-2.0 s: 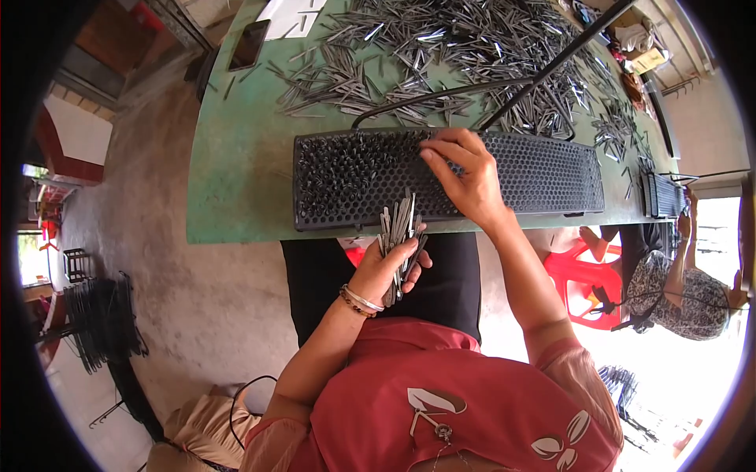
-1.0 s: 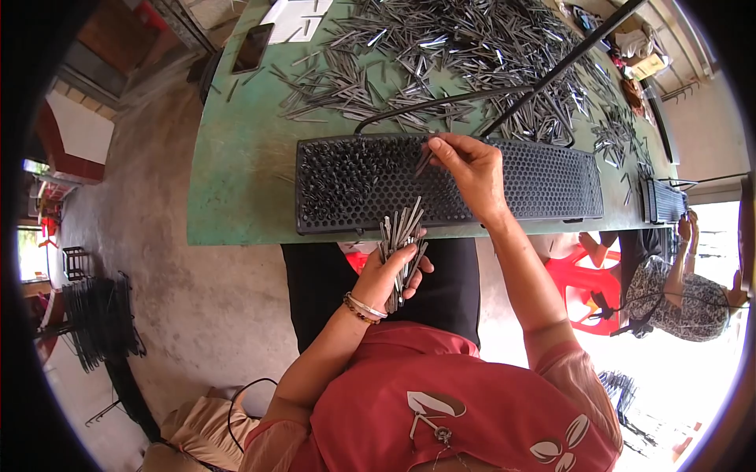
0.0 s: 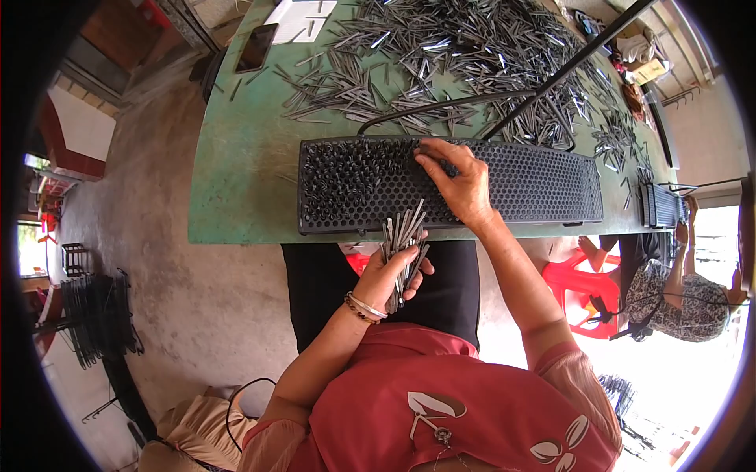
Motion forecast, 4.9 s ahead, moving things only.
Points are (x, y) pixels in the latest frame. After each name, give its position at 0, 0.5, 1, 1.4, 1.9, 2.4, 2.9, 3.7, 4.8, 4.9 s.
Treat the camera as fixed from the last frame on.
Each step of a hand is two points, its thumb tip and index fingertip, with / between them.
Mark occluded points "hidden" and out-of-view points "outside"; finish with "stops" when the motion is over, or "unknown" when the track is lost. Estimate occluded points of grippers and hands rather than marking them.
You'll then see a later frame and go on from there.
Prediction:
thin gray metal strip: hidden hidden hidden (412, 211) (393, 161) hidden hidden hidden hidden hidden
small bunch of gray metal strips: hidden hidden hidden hidden hidden hidden hidden (422, 185) (428, 163) (428, 163)
right hand: (425, 161)/(426, 141) (419, 169)/(413, 152) (421, 176)/(420, 158) (421, 188)/(421, 185) (400, 166)/(401, 154) (392, 175)/(388, 159) (404, 186)/(405, 174) (434, 170)/(433, 169) (429, 165)/(430, 155) (428, 166)/(429, 155)

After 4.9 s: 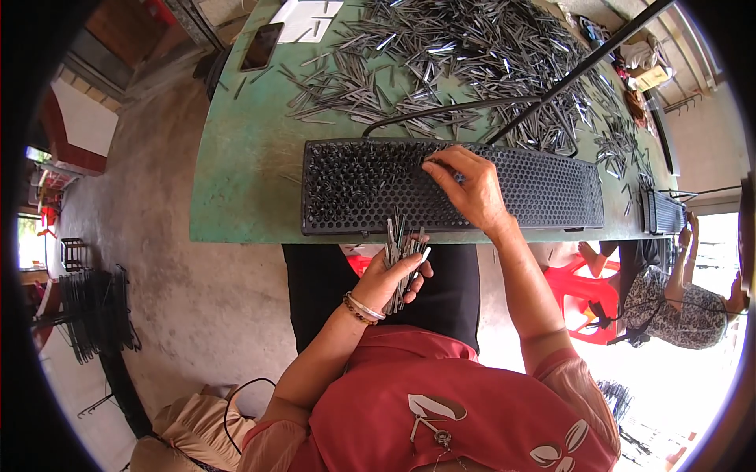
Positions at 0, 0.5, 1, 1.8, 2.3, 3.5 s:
right hand: (432, 169)/(434, 159) (433, 168)/(434, 157) (424, 176)/(426, 165) (426, 174)/(432, 160) (424, 176)/(427, 164) (403, 179)/(402, 163)

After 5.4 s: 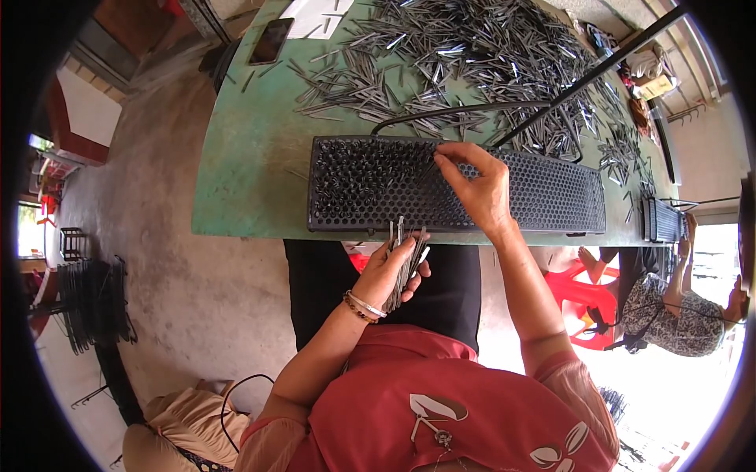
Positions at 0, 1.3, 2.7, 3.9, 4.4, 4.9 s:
thin gray metal strip: hidden hidden hidden (423, 209) (390, 177) hidden
left hand: (408, 239)/(425, 240) (419, 257)/(425, 253) (420, 257)/(426, 255) (417, 253)/(424, 250) stops
right hand: (441, 160)/(443, 148) (437, 175)/(437, 164) (422, 180)/(418, 169) (427, 188)/(426, 186) (400, 179)/(400, 167) (421, 227)/(422, 225)

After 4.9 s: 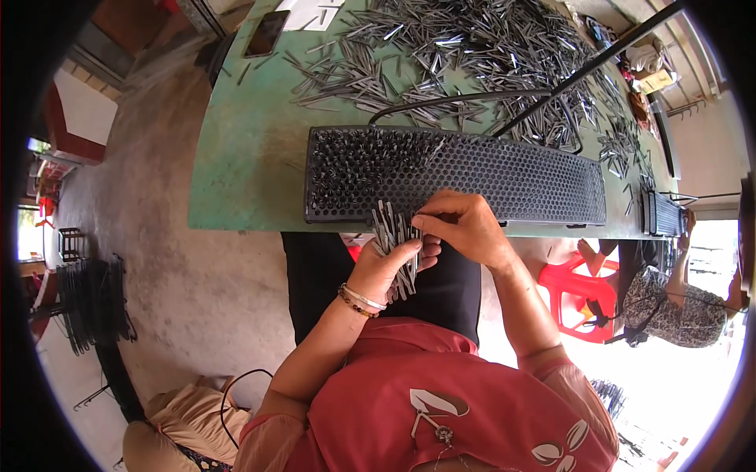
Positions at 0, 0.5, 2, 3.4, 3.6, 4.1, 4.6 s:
thin gray metal strip: (417, 235) (417, 161) (411, 164) hidden hidden hidden hidden
thin gray metal strip: hidden hidden hidden (416, 213) (413, 179) (392, 167) hidden
right hand: (420, 218)/(421, 216) (426, 155)/(424, 145) (421, 165)/(415, 154) (424, 190)/(417, 187) (422, 163)/(420, 151) (400, 173)/(399, 160) (401, 216)/(399, 210)

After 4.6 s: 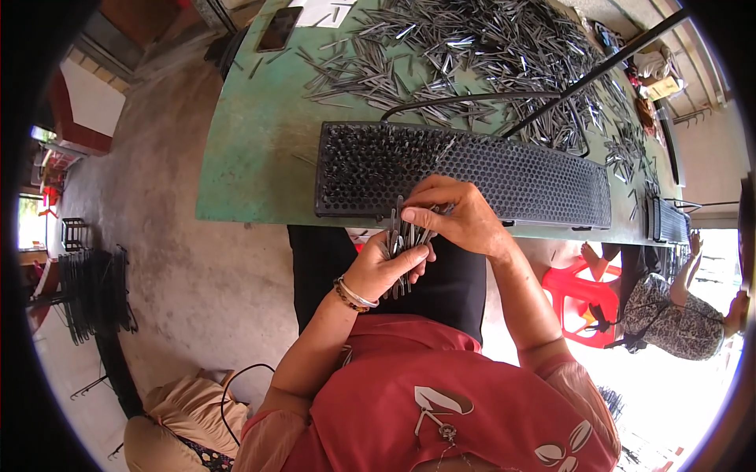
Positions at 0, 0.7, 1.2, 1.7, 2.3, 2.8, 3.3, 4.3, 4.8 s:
bundle of thin gray metal strips: (405, 244) (405, 246) (402, 246) (401, 247) (387, 247) (391, 230) (396, 225) (338, 185) (331, 183)
black perforated tray with handle: (469, 176) (469, 176) (469, 176) (469, 176) (469, 176) (469, 176) (475, 179) (477, 146) (465, 141)
thin gray metal strip: hidden (419, 185) (418, 187) (415, 192) (419, 186) (418, 187) (418, 187) (493, 175) hidden
left hand: (424, 248)/(431, 240) (423, 244)/(433, 235) (422, 246)/(433, 236) (419, 244)/(429, 234) (403, 249)/(413, 235) (406, 238)/(411, 224) (411, 232)/(416, 225) (356, 184)/(356, 170) (348, 178)/(343, 171)
right hand: (412, 211)/(410, 206) (437, 159)/(438, 148) (430, 166)/(428, 154) (422, 179)/(418, 166) (447, 171)/(452, 164) (431, 172)/(443, 172) (442, 193)/(445, 183) (506, 157)/(505, 150) (405, 118)/(408, 107)

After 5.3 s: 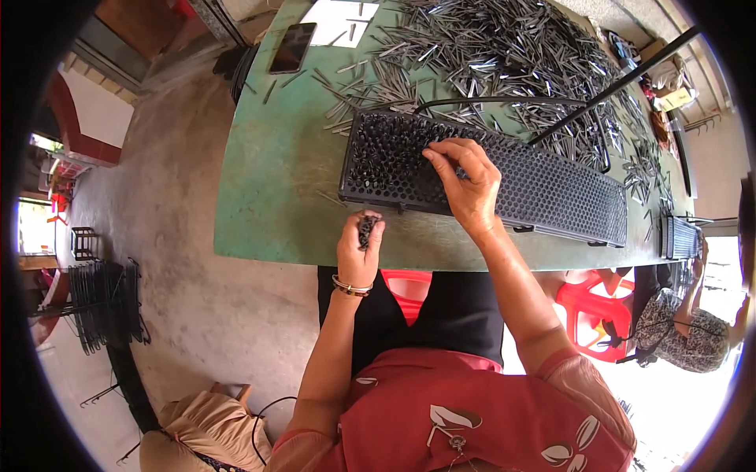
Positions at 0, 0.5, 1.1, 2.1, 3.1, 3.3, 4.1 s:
bundle of thin gray metal strips: (366, 230) (400, 251) (406, 254) (397, 251) (384, 252) stops
thin gray metal strip: hidden hidden hidden hidden (414, 231) (412, 189) (400, 177)
left hand: (381, 223)/(374, 218) (417, 253)/(423, 241) (424, 257)/(432, 240) (421, 254)/(418, 238) (402, 244)/(403, 237) (397, 243)/(400, 238) (404, 248)/(408, 242)
right hand: (433, 155)/(438, 147) (428, 174)/(428, 162) (434, 200)/(432, 198) (423, 220)/(427, 207) (422, 209)/(420, 202) (426, 177)/(428, 168) (406, 182)/(405, 169)

